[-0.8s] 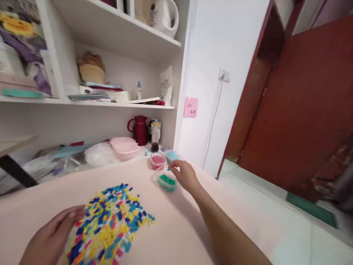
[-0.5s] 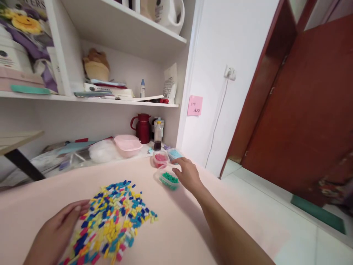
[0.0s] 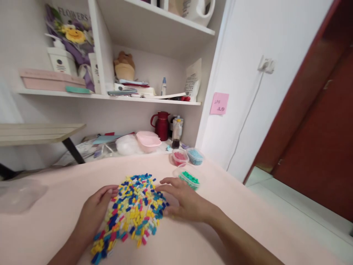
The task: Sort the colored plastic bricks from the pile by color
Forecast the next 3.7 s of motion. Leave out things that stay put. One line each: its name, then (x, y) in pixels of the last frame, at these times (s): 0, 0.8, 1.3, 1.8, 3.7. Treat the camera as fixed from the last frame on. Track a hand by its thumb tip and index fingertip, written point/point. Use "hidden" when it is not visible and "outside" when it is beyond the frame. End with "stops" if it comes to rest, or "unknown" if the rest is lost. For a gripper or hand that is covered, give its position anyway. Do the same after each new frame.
pile of mixed colored bricks: (132, 211) (127, 213) (138, 204) (134, 208) (134, 208)
left hand: (113, 190)/(117, 189) (111, 188)/(112, 183) (107, 197)/(114, 191) (75, 222)/(86, 212) (105, 197)/(111, 201)
right hand: (163, 215)/(156, 191) (151, 218)/(133, 213) outside (175, 203)/(163, 199) (179, 209)/(179, 206)

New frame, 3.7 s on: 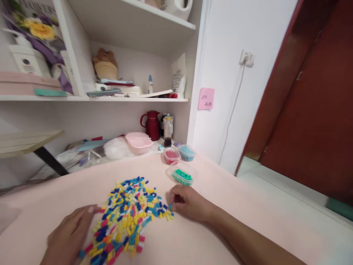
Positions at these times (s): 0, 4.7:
small teal brick: (171, 207) (185, 171)
right hand: (174, 210)/(174, 207) (189, 173)/(184, 172)

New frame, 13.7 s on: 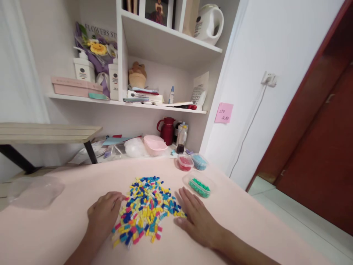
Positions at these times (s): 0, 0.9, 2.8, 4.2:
right hand: (178, 220)/(178, 193) (166, 188)/(165, 177) (178, 179)/(172, 177) (173, 185)/(168, 189)

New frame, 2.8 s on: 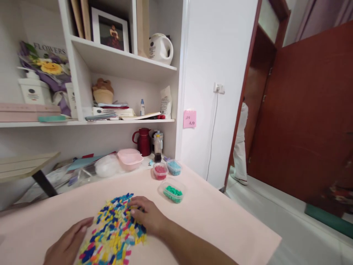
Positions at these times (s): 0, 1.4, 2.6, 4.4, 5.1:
left hand: (82, 225)/(90, 221) outside/(96, 249) (86, 264)/(94, 233) (72, 251)/(81, 227) (70, 252)/(79, 229)
right hand: (144, 194)/(142, 193) (141, 202)/(139, 207) (141, 202)/(139, 207) (141, 204)/(137, 207) (141, 201)/(138, 206)

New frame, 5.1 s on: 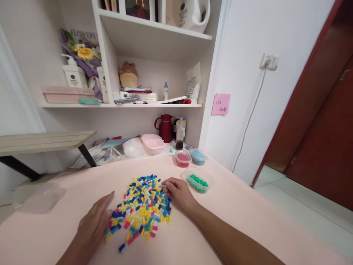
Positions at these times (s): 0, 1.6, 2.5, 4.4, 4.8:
empty clear plastic container: (39, 197) (39, 197) (8, 216) (108, 198) (111, 195)
clear container of green bricks: (197, 181) (197, 181) (197, 181) (208, 173) (209, 178)
left hand: (108, 211)/(113, 195) (36, 208)/(54, 189) (24, 203)/(30, 203) (95, 199)/(96, 192) (110, 192)/(106, 190)
right hand: (165, 182)/(162, 186) (166, 183)/(163, 186) (165, 184)/(162, 187) (210, 177)/(204, 170) (172, 179)/(173, 162)

